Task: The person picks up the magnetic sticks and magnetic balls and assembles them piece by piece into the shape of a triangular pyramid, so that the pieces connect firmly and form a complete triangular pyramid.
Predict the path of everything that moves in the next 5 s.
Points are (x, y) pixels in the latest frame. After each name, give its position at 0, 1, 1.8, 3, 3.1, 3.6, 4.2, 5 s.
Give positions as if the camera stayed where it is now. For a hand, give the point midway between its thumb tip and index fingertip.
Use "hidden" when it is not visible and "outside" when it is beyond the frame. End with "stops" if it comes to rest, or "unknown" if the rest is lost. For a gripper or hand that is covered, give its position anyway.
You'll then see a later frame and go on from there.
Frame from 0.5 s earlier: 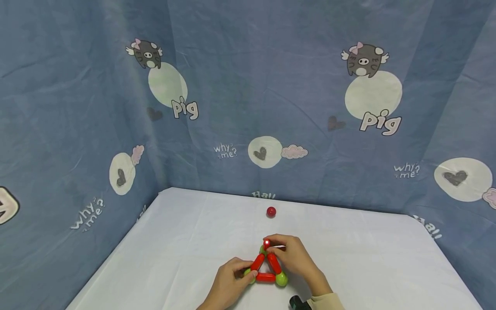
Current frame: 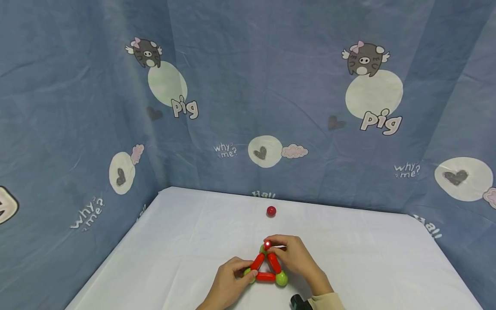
right hand: (259, 245) (259, 246) (259, 247) (287, 238) (287, 238) (289, 235) (280, 229) (274, 221)

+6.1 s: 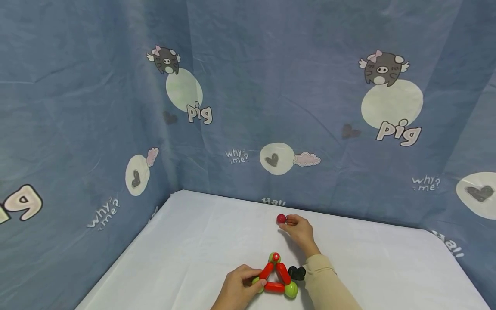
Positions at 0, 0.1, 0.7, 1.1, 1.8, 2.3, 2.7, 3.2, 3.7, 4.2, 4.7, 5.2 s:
red magnetic ball: (281, 220) (281, 219) (281, 218) (281, 219) (284, 219) (290, 223) (293, 226) (292, 227) (291, 232) (286, 239) (282, 247) (279, 251)
right hand: (276, 220) (275, 220) (274, 217) (274, 217) (278, 218) (283, 222) (285, 224) (284, 224) (283, 231) (278, 238) (274, 245) (270, 250)

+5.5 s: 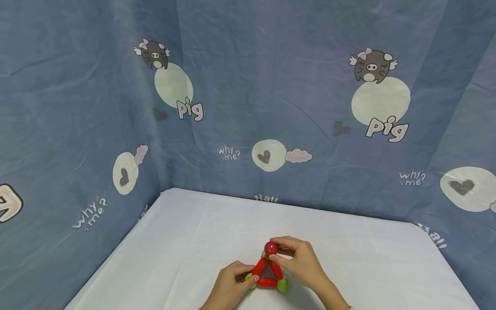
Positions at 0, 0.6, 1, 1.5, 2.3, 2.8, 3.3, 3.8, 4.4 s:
right hand: (262, 248) (262, 248) (262, 248) (260, 250) (258, 253) (258, 253) (257, 254) (264, 256) (265, 265)

